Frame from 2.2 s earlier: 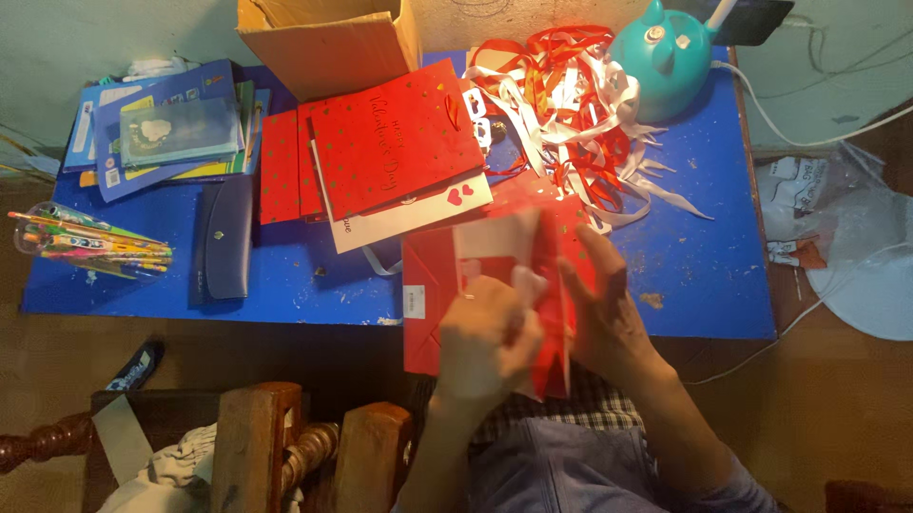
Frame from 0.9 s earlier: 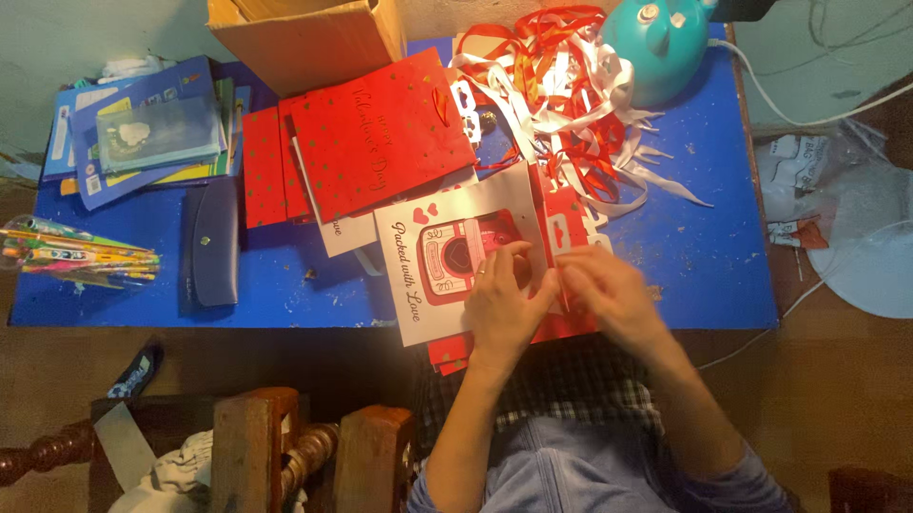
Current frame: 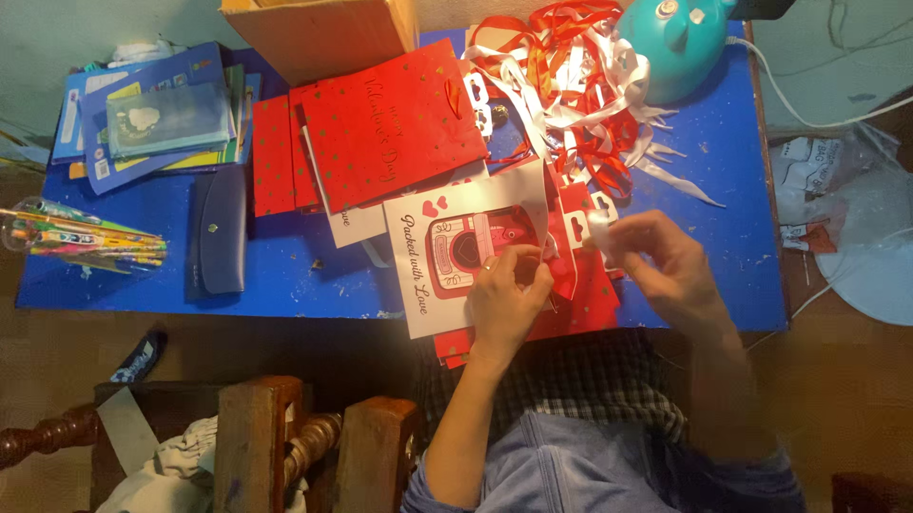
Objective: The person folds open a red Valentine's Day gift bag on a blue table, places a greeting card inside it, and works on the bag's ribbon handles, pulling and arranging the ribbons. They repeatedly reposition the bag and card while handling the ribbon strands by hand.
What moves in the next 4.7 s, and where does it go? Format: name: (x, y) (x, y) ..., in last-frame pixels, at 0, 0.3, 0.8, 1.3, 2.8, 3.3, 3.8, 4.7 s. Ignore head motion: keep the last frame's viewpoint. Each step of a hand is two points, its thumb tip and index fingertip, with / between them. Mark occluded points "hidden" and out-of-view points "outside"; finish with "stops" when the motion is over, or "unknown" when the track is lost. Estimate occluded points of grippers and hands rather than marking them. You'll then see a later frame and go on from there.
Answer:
white ribbon handle: (602, 238) (602, 270) (596, 278) (610, 261) (556, 282) (539, 278) (526, 268) (529, 269)
left hand: (543, 265)/(535, 255) (547, 265)/(537, 253) (537, 266)/(526, 272) (547, 289)/(537, 286) (539, 290)/(543, 277) (530, 273)/(524, 266) (523, 263)/(520, 260) (549, 286)/(535, 275)
right hand: (610, 248)/(608, 231) (617, 246)/(616, 229) (596, 209)/(603, 207) (583, 254)/(581, 237) (560, 293)/(556, 285) stops

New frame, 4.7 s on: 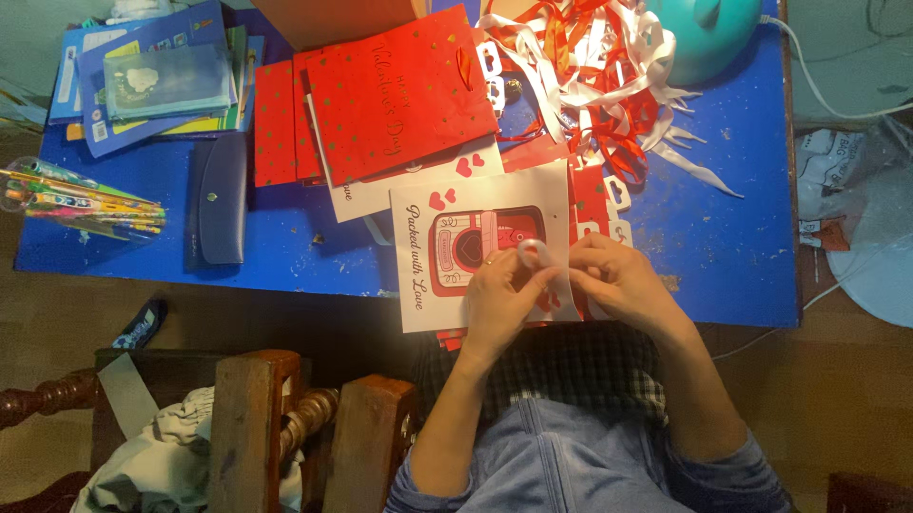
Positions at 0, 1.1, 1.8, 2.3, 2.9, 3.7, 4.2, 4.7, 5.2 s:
white ribbon handle: (534, 254) (515, 257) (510, 290) (512, 299) (519, 302) (527, 304) (532, 298) (532, 300) (517, 309)
left hand: (554, 272)/(540, 260) (522, 259)/(526, 257) (469, 299)/(473, 295) (520, 222)/(525, 214) (531, 216)/(532, 208) (543, 214)/(539, 207) (554, 219)/(539, 223) (557, 225)/(535, 224) (546, 221)/(536, 225)
right hand: (569, 274)/(567, 270) (562, 277)/(573, 280) (566, 263)/(577, 263) (567, 260)/(572, 218) (566, 262)/(571, 220) (562, 265)/(565, 231) (577, 224)/(565, 201) (561, 236)/(567, 201) (556, 226)/(549, 208)

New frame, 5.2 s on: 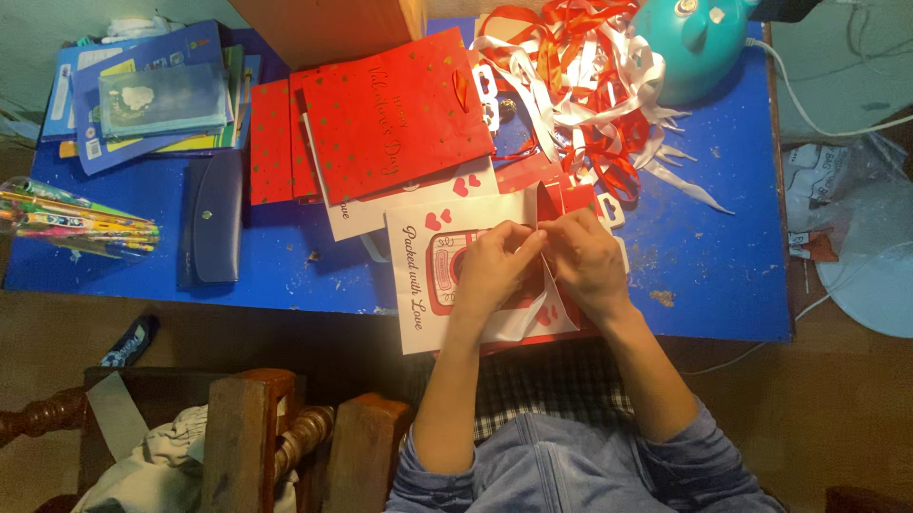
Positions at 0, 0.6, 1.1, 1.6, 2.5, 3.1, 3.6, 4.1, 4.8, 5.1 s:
white Packed with Love gift bag: (474, 269) (473, 271) (471, 272) (469, 271) (470, 271) (481, 272) (476, 284) (463, 276) (431, 135) (416, 131)
red polka-dot gift bag: hidden hidden hidden hidden hidden hidden (555, 196) (555, 196) (555, 196) (508, 270)
white ribbon handle: (514, 323) (525, 318) (529, 311) (534, 298) (566, 248) (573, 234) (542, 241) (516, 247) (495, 118) (484, 132)
left hand: (541, 236)/(531, 240) (541, 239)/(529, 242) (540, 239)/(527, 239) (539, 235)/(523, 226) (540, 237)/(528, 239) (542, 245)/(530, 267) (521, 256)/(509, 291) (503, 241)/(496, 270) (537, 268)/(538, 271) (580, 258)/(564, 241)
right hand: (551, 240)/(543, 223) (563, 229)/(561, 218) (550, 236)/(547, 226) (545, 235)/(545, 223) (565, 226)/(558, 215) (632, 249)/(606, 217) (535, 309)/(527, 325) (549, 344)/(601, 232) (551, 203)/(545, 169) (598, 224)/(582, 209)

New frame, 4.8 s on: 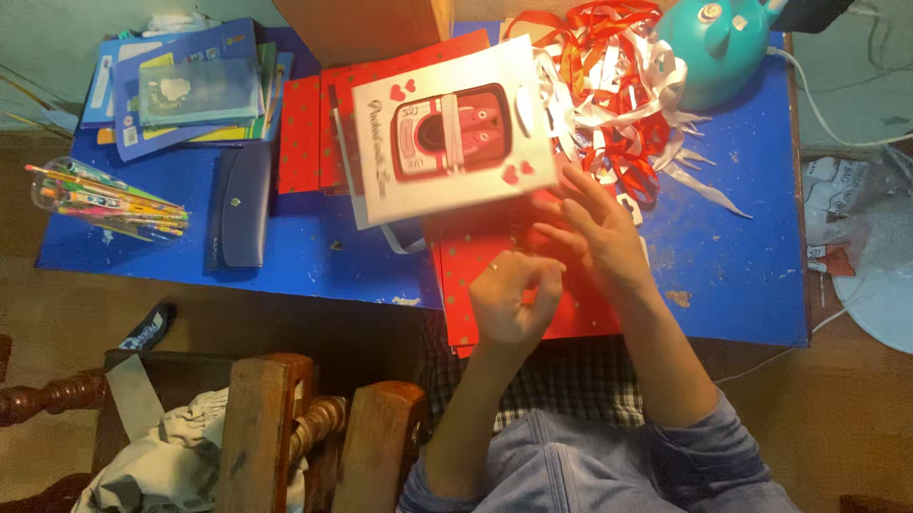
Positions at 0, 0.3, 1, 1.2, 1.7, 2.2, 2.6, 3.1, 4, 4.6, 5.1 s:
red polka-dot gift bag: (514, 264) (523, 267) (512, 268) (498, 263) (491, 263) stops
white ribbon handle: (524, 111) (511, 127) stops
white ribbon strand: (708, 192) (708, 192) (665, 190) (624, 221) (614, 226) (608, 230) (690, 209) stops
red ribbon handle: hidden hidden hidden hidden hidden hidden hidden (649, 222) (645, 251) (601, 331) (598, 332)
left hand: (553, 265)/(554, 268) (595, 259)/(579, 242) (607, 289)/(572, 222) (591, 271)/(559, 217) (553, 264)/(547, 248) stops
right hand: (569, 204)/(563, 171) (614, 226)/(598, 212) (664, 228)/(665, 213) (638, 244)/(625, 224) (585, 263)/(588, 255) (583, 272)/(589, 267) (662, 221)/(665, 210) (643, 226)/(640, 220) (636, 183)/(636, 163) (576, 275)/(572, 257) (573, 272)/(577, 265)

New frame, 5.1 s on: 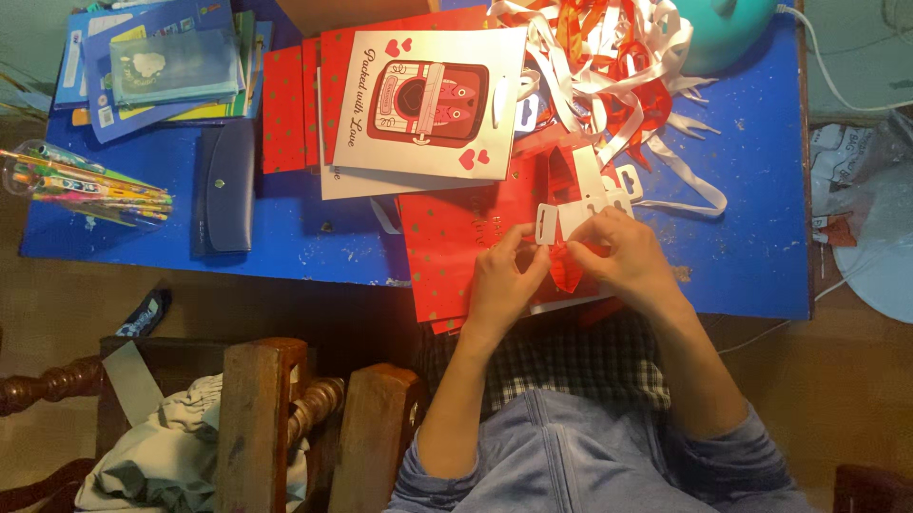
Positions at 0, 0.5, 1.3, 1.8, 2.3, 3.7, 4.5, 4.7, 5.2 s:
red ribbon handle: (596, 309) (569, 255) (527, 243) (534, 250) (542, 255) (526, 258) (524, 277) (512, 284) (526, 244)
left hand: (548, 246)/(541, 225) (550, 248)/(545, 232) (549, 257)/(531, 223) (508, 232)/(507, 230) (539, 247)/(534, 243) (536, 258)/(533, 250) (485, 304)/(469, 300) (453, 327)/(445, 318) (518, 200)/(522, 182)
right hand: (571, 248)/(575, 241) (561, 256)/(574, 249) (570, 252)/(571, 264) (559, 261)/(560, 253) (567, 250)/(562, 244) (573, 247)/(568, 244) (569, 244)/(566, 239) (570, 243)/(567, 238) (568, 240)/(568, 211)

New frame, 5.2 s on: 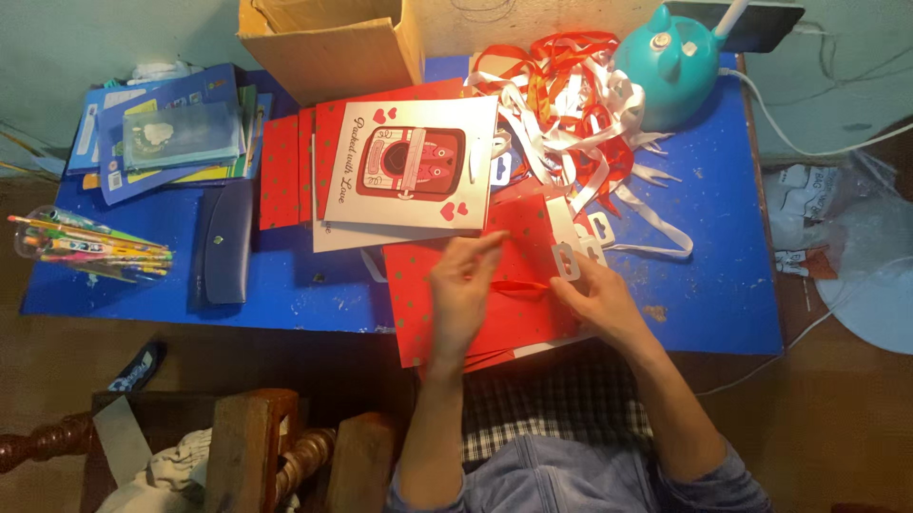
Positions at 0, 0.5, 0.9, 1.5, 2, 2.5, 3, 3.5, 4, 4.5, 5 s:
red ribbon handle: (511, 286) (531, 291) (526, 299) (531, 319) (533, 317) (526, 312) (531, 309) (530, 310) (531, 308) (531, 308) (608, 300)
left hand: (502, 245)/(504, 228) (528, 259)/(525, 252) (529, 259)/(520, 258) (532, 268)/(526, 268) (545, 271)/(523, 274) (538, 270)/(523, 274) (538, 270)/(523, 275) (536, 269)/(523, 274) stops
right hand: (553, 281)/(552, 253) (555, 283)/(556, 247) (556, 305)/(540, 264) (546, 274)/(549, 260) (550, 279)/(549, 269) (545, 276)/(540, 264) (548, 275)/(548, 260) (550, 277)/(548, 257) (548, 277)/(547, 269) (552, 275)/(546, 260) (585, 279)/(579, 273)

